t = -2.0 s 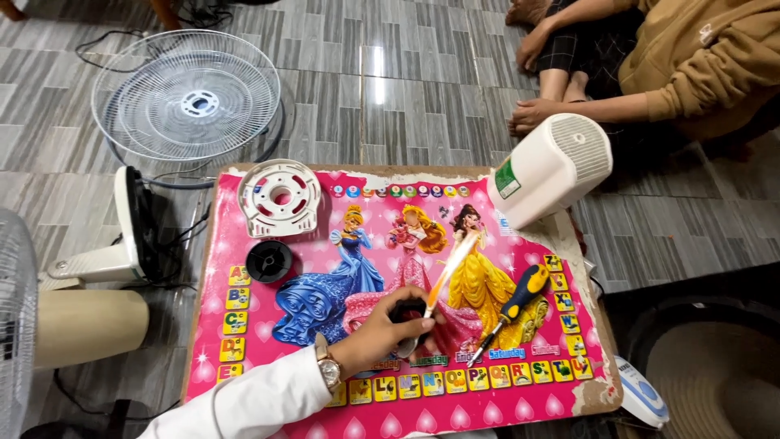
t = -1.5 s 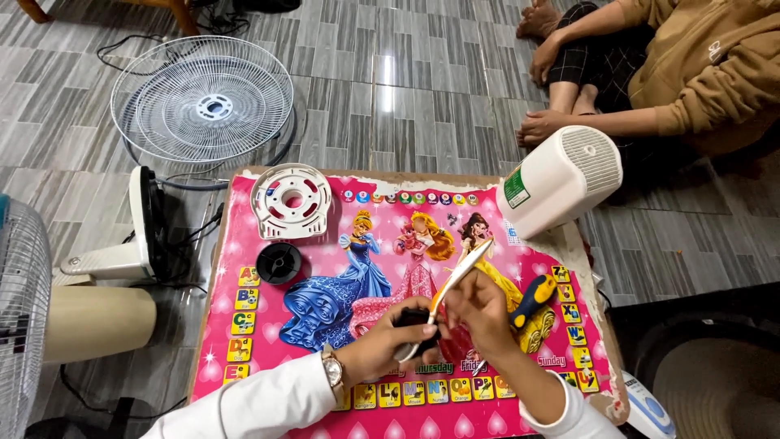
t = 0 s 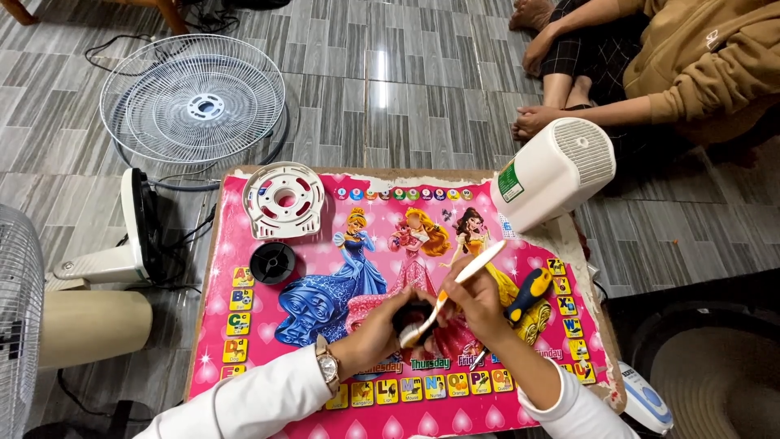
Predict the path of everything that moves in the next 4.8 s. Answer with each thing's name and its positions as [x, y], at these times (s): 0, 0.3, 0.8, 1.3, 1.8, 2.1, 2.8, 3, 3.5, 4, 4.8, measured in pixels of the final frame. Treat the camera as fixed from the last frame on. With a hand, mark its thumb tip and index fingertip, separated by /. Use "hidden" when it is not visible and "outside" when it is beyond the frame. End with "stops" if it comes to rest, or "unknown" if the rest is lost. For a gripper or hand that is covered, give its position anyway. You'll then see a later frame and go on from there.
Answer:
right hand: [448, 285]/[450, 278] [447, 289]/[451, 283] [444, 299]/[443, 301] [449, 291]/[445, 292] [448, 290]/[445, 293] [444, 291]/[442, 292] [455, 290]/[451, 291] [447, 291]/[445, 293] [444, 296]/[442, 301] [454, 283]/[450, 285] [458, 281]/[454, 283]

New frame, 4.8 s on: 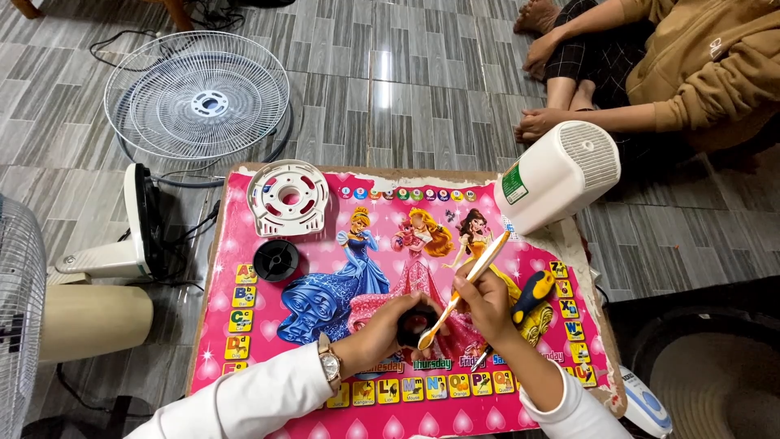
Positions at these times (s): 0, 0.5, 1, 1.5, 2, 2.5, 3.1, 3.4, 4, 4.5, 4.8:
white and orange toothbrush: [462, 289] [456, 291] [455, 293] [447, 290] [455, 298] [450, 297] [453, 296] [466, 289] [460, 302] stops
black plastic ring nut: [418, 327] [419, 328] [420, 328] [414, 312] [410, 309] [403, 308] [403, 313] [400, 324] [405, 322] stops
left hand: [417, 291]/[441, 316] [418, 293]/[442, 316] [420, 293]/[441, 317] [411, 284]/[442, 287] [411, 288]/[422, 290] [405, 279]/[413, 298] [407, 282]/[411, 302] [400, 276]/[417, 305] [404, 284]/[414, 309] stops
right hand: [460, 282]/[456, 284] [452, 286]/[450, 284] [451, 285]/[449, 284] [449, 286]/[447, 289] [456, 295]/[452, 295] [450, 293]/[447, 294] [453, 291]/[451, 294] [468, 279]/[472, 279] [461, 296]/[468, 294] stops

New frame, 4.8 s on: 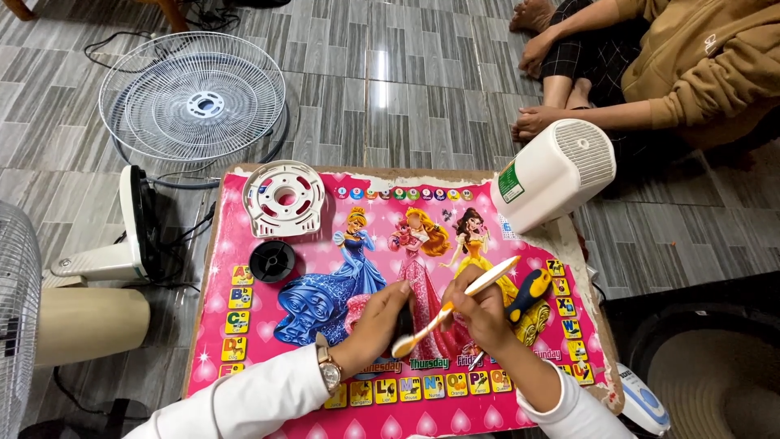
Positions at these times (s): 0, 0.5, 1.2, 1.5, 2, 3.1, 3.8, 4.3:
black plastic ring nut: [403, 323] [402, 320] [404, 323] [401, 318] [402, 319] [404, 325] [407, 331] [410, 339]
left hand: [405, 287]/[413, 310] [402, 282]/[409, 307] [406, 286]/[409, 311] [405, 282]/[408, 307] [404, 288]/[408, 310] [406, 290]/[404, 324] [414, 295]/[414, 327] [418, 301]/[415, 332]
right hand: [454, 297]/[460, 295] [459, 290]/[462, 289] [454, 294]/[459, 291] [450, 291]/[453, 290] [449, 293]/[453, 294] [450, 296]/[452, 301] [445, 295]/[445, 297] [441, 293]/[439, 294]

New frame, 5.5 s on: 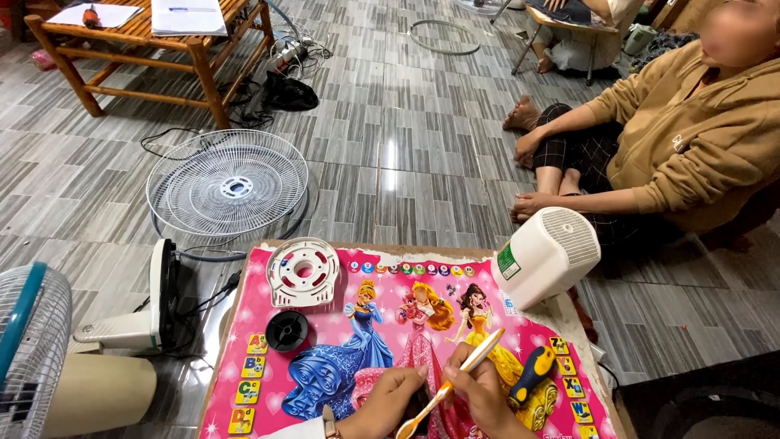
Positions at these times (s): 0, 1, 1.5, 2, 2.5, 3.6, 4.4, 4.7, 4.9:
white and orange toothbrush: [450, 384] [450, 385] [459, 370] [458, 380] [465, 364] [468, 360] [456, 381] stops
black plastic ring nut: [417, 409] [409, 408] [408, 402] [409, 407] [408, 408] [404, 380] stops
left hand: [422, 370]/[422, 403] [414, 367]/[407, 398] [413, 363]/[412, 395] [415, 367]/[408, 399] [414, 365]/[412, 399] [393, 348]/[423, 362] [382, 337]/[425, 347] [371, 335]/[428, 355] [370, 335]/[427, 362]
right hand: [450, 371]/[454, 375] [453, 373]/[456, 375] [464, 356]/[464, 361] [459, 367]/[462, 369] [472, 351]/[468, 356] [471, 349]/[472, 355] [450, 374]/[459, 382] [451, 380]/[466, 384] [449, 373]/[461, 385]

